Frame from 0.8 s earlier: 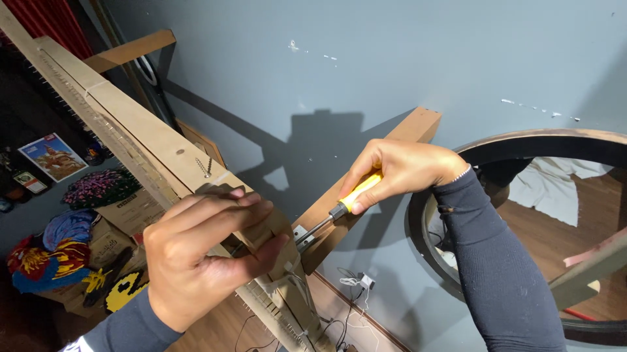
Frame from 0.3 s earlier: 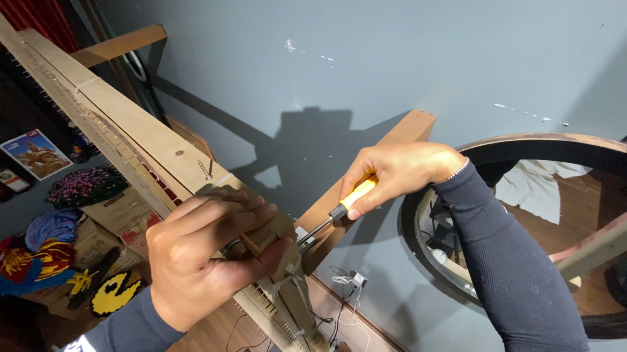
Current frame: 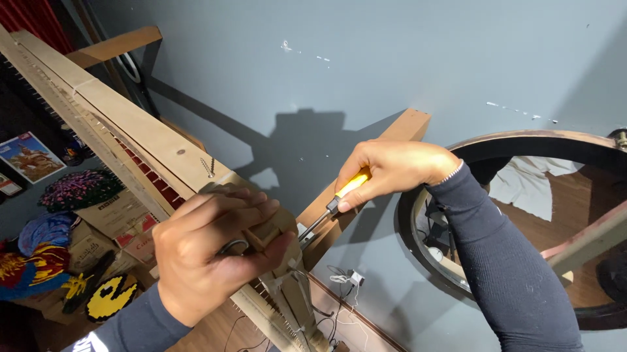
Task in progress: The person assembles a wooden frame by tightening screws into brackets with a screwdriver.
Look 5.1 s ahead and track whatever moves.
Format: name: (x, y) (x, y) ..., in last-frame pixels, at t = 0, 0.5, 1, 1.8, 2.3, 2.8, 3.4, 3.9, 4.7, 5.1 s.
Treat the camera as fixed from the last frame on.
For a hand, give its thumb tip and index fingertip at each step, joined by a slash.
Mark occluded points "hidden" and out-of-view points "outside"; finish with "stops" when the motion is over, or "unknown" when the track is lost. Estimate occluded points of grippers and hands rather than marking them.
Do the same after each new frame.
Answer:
yellow-handled screwdriver: (337, 201) (340, 197) (356, 175) (379, 160) (381, 165) (380, 169) (384, 165) (392, 160) (397, 164) (398, 162)
left hand: (281, 235)/(269, 206) (283, 229)/(272, 202) (342, 188)/(309, 168) (373, 177)/(353, 170) (372, 186)/(353, 175) (368, 195)/(348, 179) (379, 188)/(355, 178) (382, 176)/(359, 172) (383, 180)/(369, 176) (386, 182)/(366, 176)
right hand: (343, 209)/(344, 205) (350, 207)/(343, 190) (374, 153)/(372, 145) (408, 137)/(394, 120) (413, 143)/(398, 130) (418, 145)/(404, 130) (421, 142)/(410, 124) (422, 146)/(417, 122) (430, 142)/(424, 124) (431, 148)/(432, 122)

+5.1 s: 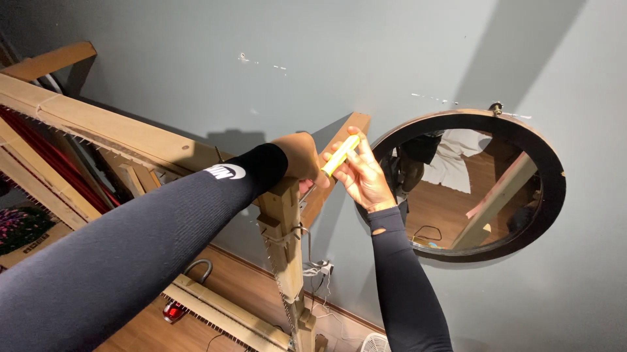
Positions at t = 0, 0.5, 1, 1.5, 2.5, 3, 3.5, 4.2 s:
yellow-handled screwdriver: (329, 168) (331, 172) (340, 172) (346, 172) (350, 172) (356, 170) stops
left hand: (323, 188)/(305, 186) (325, 189)/(313, 187) (334, 190)/(318, 187) (303, 223)/(281, 224) (333, 219)/(318, 219) (338, 220)/(322, 222) (338, 220)/(319, 217) (324, 222)/(306, 213)
right hand: (353, 152)/(349, 130) (361, 149)/(349, 135) (350, 169)/(345, 155) (345, 164)/(357, 156) (353, 183)/(343, 179) (356, 183)/(349, 185) (361, 184)/(351, 174) (357, 182)/(350, 172)

